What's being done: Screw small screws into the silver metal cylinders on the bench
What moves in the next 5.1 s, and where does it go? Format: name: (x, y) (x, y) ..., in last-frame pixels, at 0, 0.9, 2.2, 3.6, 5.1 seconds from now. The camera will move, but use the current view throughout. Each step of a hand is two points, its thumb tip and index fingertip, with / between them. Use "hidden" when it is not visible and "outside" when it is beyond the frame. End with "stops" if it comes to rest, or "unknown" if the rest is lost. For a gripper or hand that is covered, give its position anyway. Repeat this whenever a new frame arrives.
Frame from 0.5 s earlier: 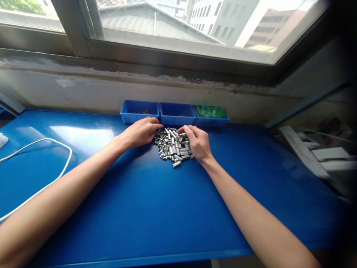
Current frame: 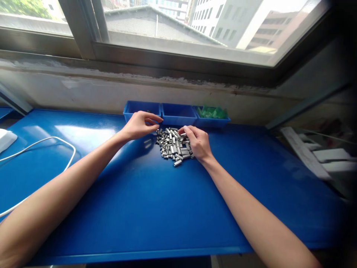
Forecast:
small dark screw: (160, 124) (156, 111) hidden hidden hidden
left hand: (161, 128)/(164, 121) (157, 113)/(158, 111) (154, 107)/(151, 103) (166, 124)/(163, 125) (161, 132)/(165, 132)

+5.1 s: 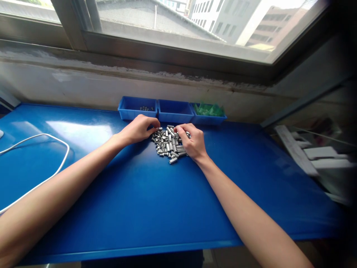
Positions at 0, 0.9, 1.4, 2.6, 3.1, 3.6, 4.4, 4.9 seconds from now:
short silver metal cylinder: (160, 129) (164, 119) hidden hidden hidden hidden hidden hidden
left hand: (157, 129)/(161, 128) (166, 120)/(163, 113) (176, 107)/(179, 104) (158, 132)/(159, 130) (147, 103)/(147, 97) (149, 136)/(156, 133) (154, 129)/(158, 128) (144, 103)/(143, 98)

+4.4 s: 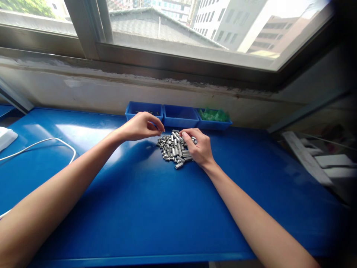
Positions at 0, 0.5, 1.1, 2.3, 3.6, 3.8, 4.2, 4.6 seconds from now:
left hand: (161, 133)/(164, 133) (151, 109)/(150, 104) (160, 139)/(168, 137) (155, 138)/(160, 137) (159, 140)/(167, 139) (159, 139)/(165, 141) (156, 141)/(160, 142) (156, 141)/(157, 142)

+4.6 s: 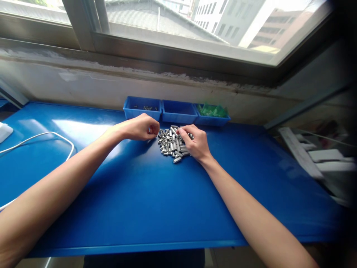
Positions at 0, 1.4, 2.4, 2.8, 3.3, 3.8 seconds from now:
left hand: (154, 136)/(156, 137) (157, 136)/(166, 136) (166, 133)/(169, 128) (157, 110)/(159, 103) (160, 134)/(167, 131) (158, 134)/(164, 134)

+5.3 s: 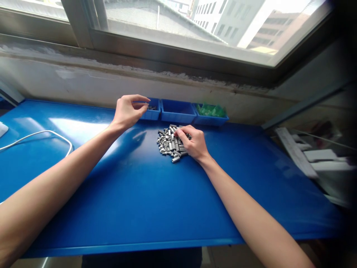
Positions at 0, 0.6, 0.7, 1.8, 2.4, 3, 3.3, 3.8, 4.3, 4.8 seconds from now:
small dark screw: hidden hidden hidden hidden hidden hidden (160, 129) (160, 120) (159, 114) hidden
left hand: (151, 106)/(151, 103) (157, 136)/(165, 133) (157, 135)/(164, 134) (160, 110)/(159, 104) (160, 132)/(165, 129) (159, 137)/(161, 136) (159, 132)/(162, 129) (162, 121)/(158, 119) (158, 117)/(159, 115) (158, 137)/(162, 138)

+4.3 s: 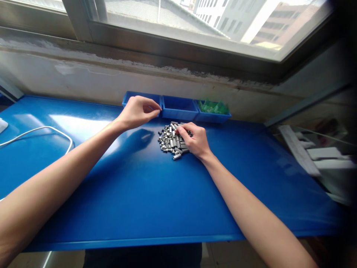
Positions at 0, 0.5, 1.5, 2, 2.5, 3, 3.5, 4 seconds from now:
left hand: (159, 113)/(160, 112) (159, 134)/(163, 135) (166, 127)/(167, 125) (167, 132)/(170, 130) (166, 118)/(165, 117) (159, 116)/(163, 114) (160, 133)/(165, 134) (161, 130)/(163, 128)

